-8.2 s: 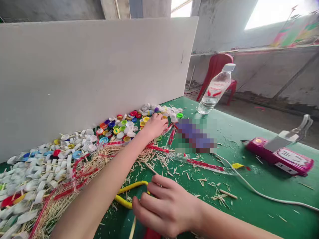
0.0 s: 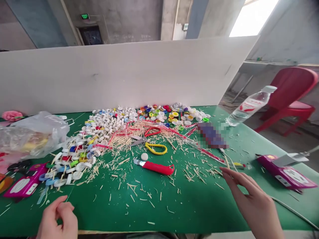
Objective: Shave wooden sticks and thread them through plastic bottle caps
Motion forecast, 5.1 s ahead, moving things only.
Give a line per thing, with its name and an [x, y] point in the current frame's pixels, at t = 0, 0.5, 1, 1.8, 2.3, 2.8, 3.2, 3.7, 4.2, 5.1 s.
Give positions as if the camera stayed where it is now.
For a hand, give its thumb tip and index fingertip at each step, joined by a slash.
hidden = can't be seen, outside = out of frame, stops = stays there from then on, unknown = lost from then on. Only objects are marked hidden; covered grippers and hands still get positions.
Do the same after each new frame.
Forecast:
thin wooden stick: [228, 164] [227, 169] [226, 169] [223, 169] [221, 170] [219, 168] [221, 170] hidden hidden hidden
left hand: [64, 205]/[65, 197] [57, 196]/[56, 191] [67, 194]/[68, 182] [137, 136]/[138, 134] [139, 146]/[137, 143] [142, 143]/[142, 140] [138, 141]/[139, 139] [142, 138]/[144, 139] [151, 141]/[146, 148] [148, 140]/[149, 145]
right hand: [226, 180]/[220, 171] [221, 183]/[217, 163] [223, 182]/[216, 172] [221, 181]/[215, 174] [219, 180]/[214, 173] [218, 179]/[212, 172] [219, 180]/[212, 173] [204, 174]/[198, 169] [156, 127]/[153, 133] unknown

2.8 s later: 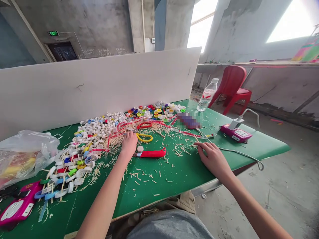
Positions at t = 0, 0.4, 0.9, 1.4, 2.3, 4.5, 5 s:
thin wooden stick: [198, 141] [199, 142] hidden hidden hidden [175, 143] [175, 143]
left hand: [136, 139]/[136, 136] [133, 136]/[133, 135] [136, 131]/[138, 132] [144, 131]/[141, 138] [141, 133]/[143, 137] [143, 135]/[141, 144] [142, 135]/[140, 143]
right hand: [198, 148]/[194, 145] [198, 148]/[194, 146] [188, 147]/[184, 146] [145, 118]/[144, 125] unknown

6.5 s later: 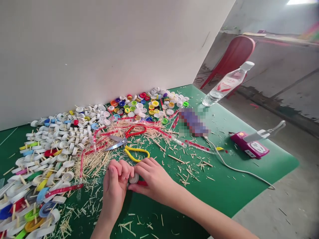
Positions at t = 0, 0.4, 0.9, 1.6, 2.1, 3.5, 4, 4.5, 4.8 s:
white plastic bottle cap: [134, 178] [136, 195] [138, 172] [140, 173] [139, 170] [139, 170] [140, 169] [140, 169] [138, 173]
thin wooden stick: [176, 159] [176, 159] [176, 159] [167, 161] [159, 163] hidden hidden hidden hidden
left hand: [110, 162]/[119, 178] [92, 174]/[102, 195] [117, 158]/[118, 160] [132, 175]/[130, 166] [140, 174]/[138, 170] [140, 172]/[139, 169] [136, 174]/[137, 174] [140, 173]/[139, 165] [140, 176]/[139, 168]
right hand: [128, 192]/[133, 176] [136, 207]/[143, 204] [135, 182]/[134, 168] [174, 155]/[173, 151] [163, 164]/[161, 167] [141, 170]/[143, 171] [138, 174]/[138, 172] [145, 166]/[146, 168] [144, 170]/[139, 170]

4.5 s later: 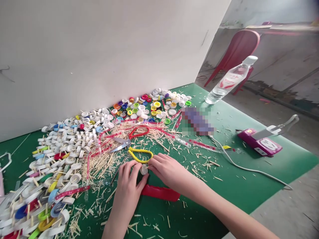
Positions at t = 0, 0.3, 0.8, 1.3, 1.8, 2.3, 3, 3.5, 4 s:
white plastic bottle cap: [144, 170] [142, 174] [149, 174] stops
left hand: [144, 174]/[143, 166] [144, 178]/[143, 169] [152, 175]/[148, 168] [141, 168]/[147, 166] [144, 169]/[150, 167] [144, 168]/[148, 166] stops
right hand: [149, 168]/[151, 169] [148, 171]/[143, 171] [144, 147]/[142, 156] [145, 146]/[143, 155] [143, 146]/[142, 156] stops

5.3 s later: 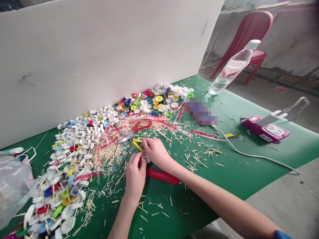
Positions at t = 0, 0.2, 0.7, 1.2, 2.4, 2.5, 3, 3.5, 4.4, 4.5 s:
white plastic bottle cap: [148, 159] [148, 158] hidden hidden [143, 160] [140, 162] [137, 168] [120, 173] [128, 166] [130, 166]
thin wooden stick: hidden hidden hidden hidden hidden hidden hidden [124, 167] [130, 160] [132, 161]
scissors with red and yellow handles: [133, 135] [133, 135] [133, 135] [133, 135] [133, 135] [133, 135] [133, 134] [136, 126] [156, 167] [154, 167]
left hand: [143, 156]/[147, 154] [144, 156]/[148, 154] [146, 156]/[150, 154] [146, 155]/[150, 153] [140, 160]/[143, 161] [136, 163]/[139, 164] [135, 169]/[137, 173] [118, 177]/[123, 179] [123, 168]/[129, 178] [126, 168]/[132, 177]
right hand: [143, 140]/[144, 150] [144, 140]/[144, 149] [142, 138]/[144, 150] [143, 138]/[143, 150] [145, 136]/[143, 144] [145, 135]/[143, 137] [138, 144]/[138, 129] [136, 135]/[144, 131] [154, 185]/[156, 176] [153, 184]/[156, 177]

